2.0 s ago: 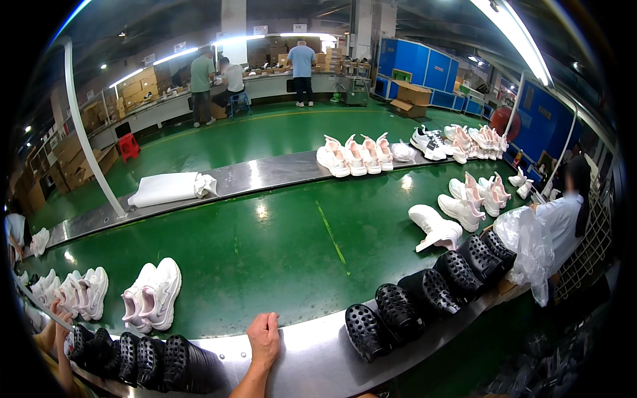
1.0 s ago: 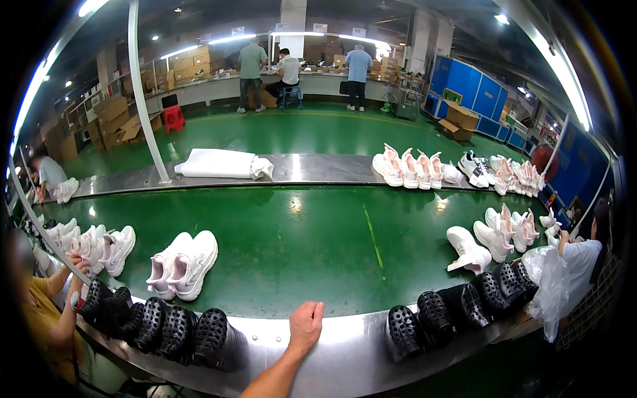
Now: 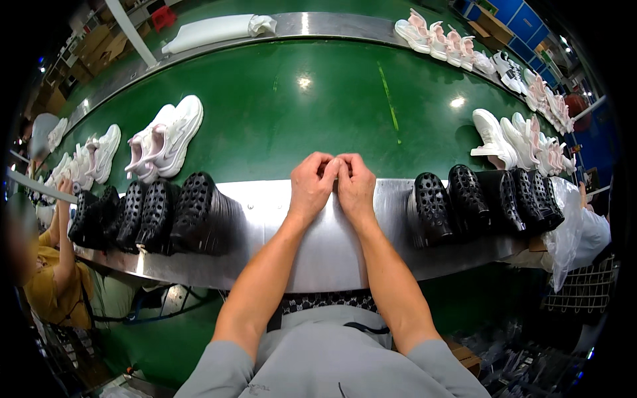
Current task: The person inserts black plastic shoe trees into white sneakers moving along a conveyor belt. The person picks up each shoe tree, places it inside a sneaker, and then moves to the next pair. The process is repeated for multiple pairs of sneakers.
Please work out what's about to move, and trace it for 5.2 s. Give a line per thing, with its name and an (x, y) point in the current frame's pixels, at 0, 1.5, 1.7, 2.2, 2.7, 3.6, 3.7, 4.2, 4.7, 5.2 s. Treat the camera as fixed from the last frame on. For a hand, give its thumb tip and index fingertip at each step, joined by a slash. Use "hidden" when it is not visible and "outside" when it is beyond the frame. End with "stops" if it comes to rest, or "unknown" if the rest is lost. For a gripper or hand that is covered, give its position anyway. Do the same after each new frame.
left hand: (334, 160)/(332, 162) (324, 170)/(324, 172) (324, 171)/(324, 172) (326, 172)/(326, 173) (326, 174)/(324, 178) (337, 180)/(331, 177) (337, 178)/(332, 177) (337, 178)/(332, 178) (336, 178)/(331, 178) (330, 175)/(327, 181)

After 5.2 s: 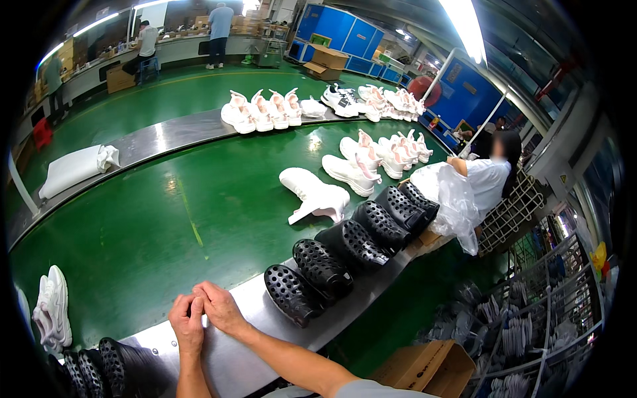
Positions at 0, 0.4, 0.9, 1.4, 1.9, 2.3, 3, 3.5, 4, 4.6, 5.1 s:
left hand: (198, 299)/(200, 304) (190, 295)/(196, 306) (193, 298)/(196, 309) (194, 299)/(196, 310) (196, 298)/(197, 307) (196, 301)/(196, 309) outside outside outside outside outside
right hand: (198, 290)/(198, 291) (200, 296)/(201, 294) (320, 365)/(328, 356) (315, 358)/(319, 355) (327, 351)/(332, 354) (326, 348)/(327, 346) (317, 365)/(318, 364) (314, 357)/(316, 357) (315, 356)/(316, 356) (313, 354)/(314, 353) (315, 377)/(314, 367)

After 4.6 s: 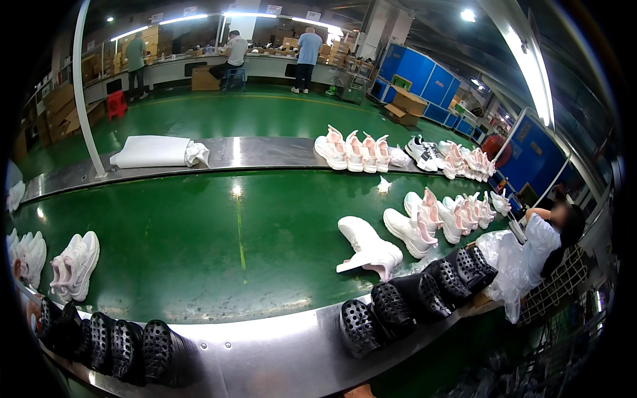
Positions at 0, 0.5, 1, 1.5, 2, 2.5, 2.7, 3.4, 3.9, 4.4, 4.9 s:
white sneaker with pink lining: (370, 248) (370, 248) (370, 248) (358, 244) (359, 239) (378, 244) (382, 246) (295, 252) (275, 251) stops
white sneaker with pink lining: (409, 232) (409, 232) (409, 232) (409, 232) (409, 232) (390, 229) (395, 231) (324, 255) (309, 257) stops
black perforated plastic shoe tree: (392, 306) (392, 306) (392, 306) (392, 306) (392, 306) (392, 306) (392, 306) (392, 306) (392, 306) (351, 306) (341, 274)
left hand: outside outside (262, 326)/(261, 323) (260, 325)/(260, 322) (260, 328)/(259, 327) (259, 328)/(258, 329) (263, 329)/(262, 328) (260, 326)/(259, 325) (260, 325)/(259, 324) (313, 337)/(284, 286) (310, 242)/(295, 221)
right hand: (342, 387)/(342, 386) outside/(346, 397) (300, 386)/(300, 372) (368, 273)/(371, 251) (360, 256)/(367, 244) (393, 245)/(406, 237) (396, 247)/(407, 238) (312, 251)/(326, 249) (391, 320)/(415, 313) (372, 331)/(380, 313) (348, 278)/(365, 292)

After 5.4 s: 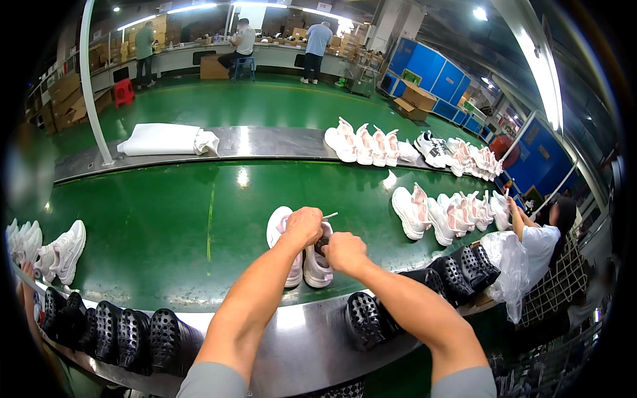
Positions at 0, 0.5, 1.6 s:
white sneaker with pink lining: (317, 255) (321, 253) (288, 267)
black perforated plastic shoe tree: (323, 244) hidden (284, 260)
black perforated plastic shoe tree: (364, 319) (364, 319) (260, 315)
left hand: (314, 229)/(314, 226) (319, 226)/(319, 225) (267, 372)/(246, 357)
right hand: (323, 249)/(335, 249) (317, 233)/(318, 234) (266, 320)/(246, 324)

